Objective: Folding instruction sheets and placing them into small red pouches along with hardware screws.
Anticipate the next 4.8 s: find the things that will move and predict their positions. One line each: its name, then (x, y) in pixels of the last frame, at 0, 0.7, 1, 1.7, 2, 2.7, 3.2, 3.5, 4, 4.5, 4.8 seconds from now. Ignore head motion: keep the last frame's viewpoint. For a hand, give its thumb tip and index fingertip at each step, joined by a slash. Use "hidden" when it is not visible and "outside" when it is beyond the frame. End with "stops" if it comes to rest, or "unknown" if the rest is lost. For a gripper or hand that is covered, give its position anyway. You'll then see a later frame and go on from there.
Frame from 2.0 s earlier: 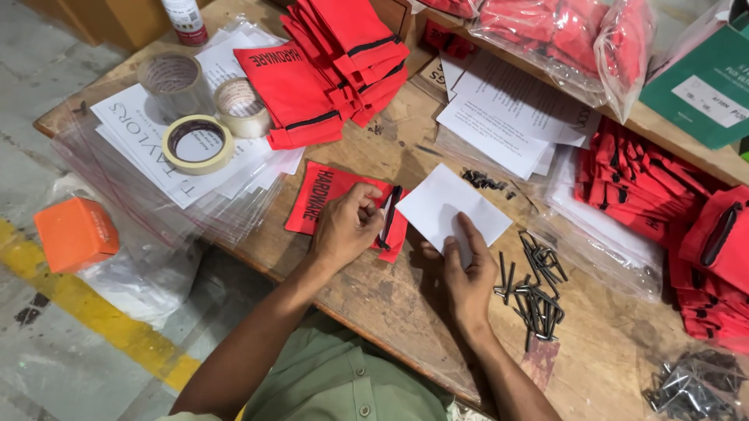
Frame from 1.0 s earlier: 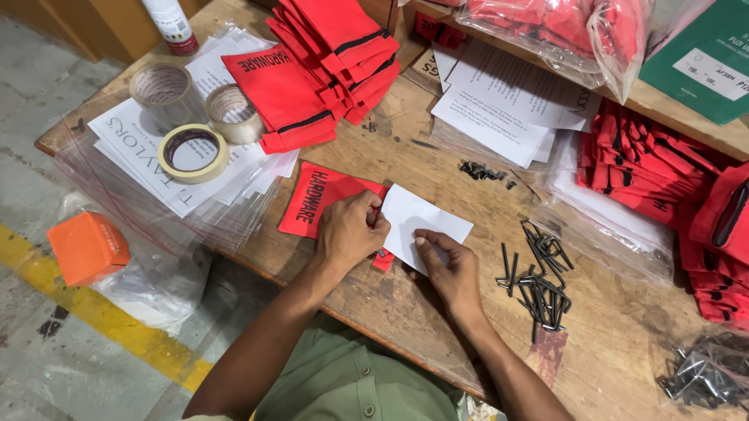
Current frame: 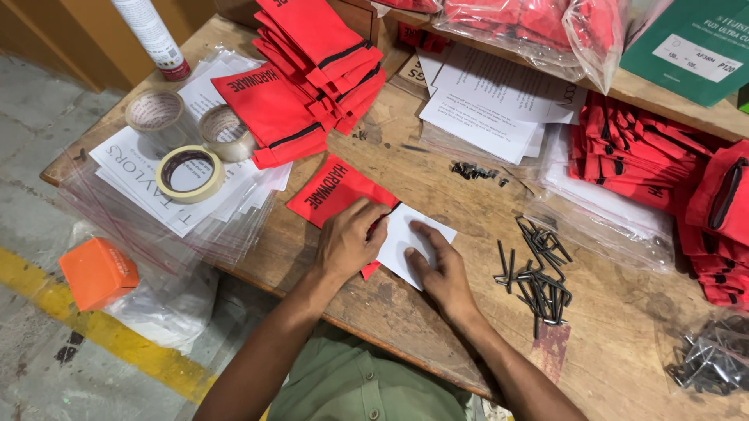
red zippered HARDWARE pouch: (344, 207) (334, 221) (334, 222) (345, 221) (366, 222) (362, 230) (356, 229) (358, 229) (354, 238) (372, 249) (367, 244)
folded white instruction sheet: (412, 243) (403, 246) (402, 247) (403, 246) (408, 246) (397, 247) (392, 242) (390, 242) (376, 249) (382, 252) (375, 237)
dark metal hex key: hidden hidden hidden hidden hidden hidden hidden (469, 221) (388, 228) hidden hidden
left hand: (385, 219)/(385, 208) (386, 218)/(387, 203) (382, 213)/(385, 201) (383, 236)/(387, 219) (402, 239)/(404, 225) (392, 245)/(399, 230) (386, 245)/(388, 231) (382, 240)/(383, 227) (377, 237)/(377, 221) (374, 238)/(382, 223) (358, 228)/(369, 213)
right hand: (409, 251)/(413, 224) (416, 265)/(416, 221) (414, 270)/(407, 227) (421, 257)/(431, 219) (411, 253)/(424, 217) (424, 245)/(436, 225) (496, 249)/(507, 254) (468, 226)/(466, 223) (412, 240)/(416, 232) (405, 256)/(391, 229) (430, 255)/(408, 227)

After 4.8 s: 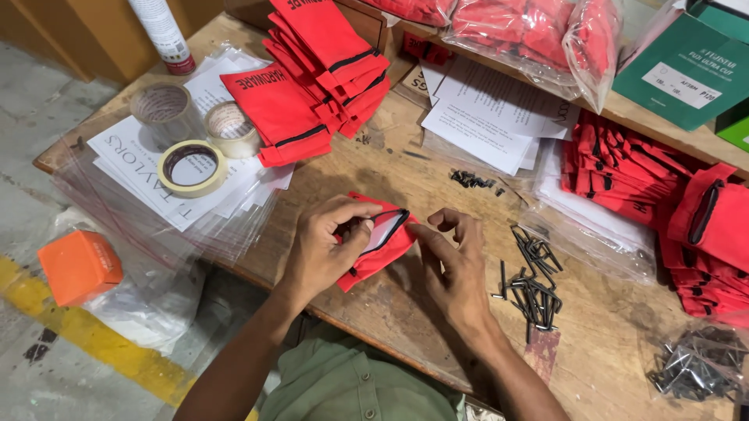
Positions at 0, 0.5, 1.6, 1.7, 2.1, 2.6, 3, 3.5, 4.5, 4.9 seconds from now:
red zippered HARDWARE pouch: (369, 240) (352, 236) (359, 249) stops
small black screw: hidden hidden hidden hidden hidden hidden hidden (452, 188) (420, 215) (419, 215)
left hand: (366, 223)/(377, 209) (405, 257)/(404, 247) (405, 192)/(432, 210) (406, 193)/(431, 209) (411, 193)/(434, 209) (410, 193)/(433, 209) (411, 195)/(433, 210) (398, 185)/(435, 204) (388, 181)/(433, 201) (389, 181)/(433, 200)
right hand: (430, 252)/(412, 224) (531, 195)/(527, 176) (482, 203)/(474, 199) (504, 209)/(495, 207) (495, 193)/(494, 170) (491, 184)/(500, 188) (485, 187)/(480, 173) (460, 192)/(456, 182) (473, 191)/(471, 176) (476, 190)/(472, 177)

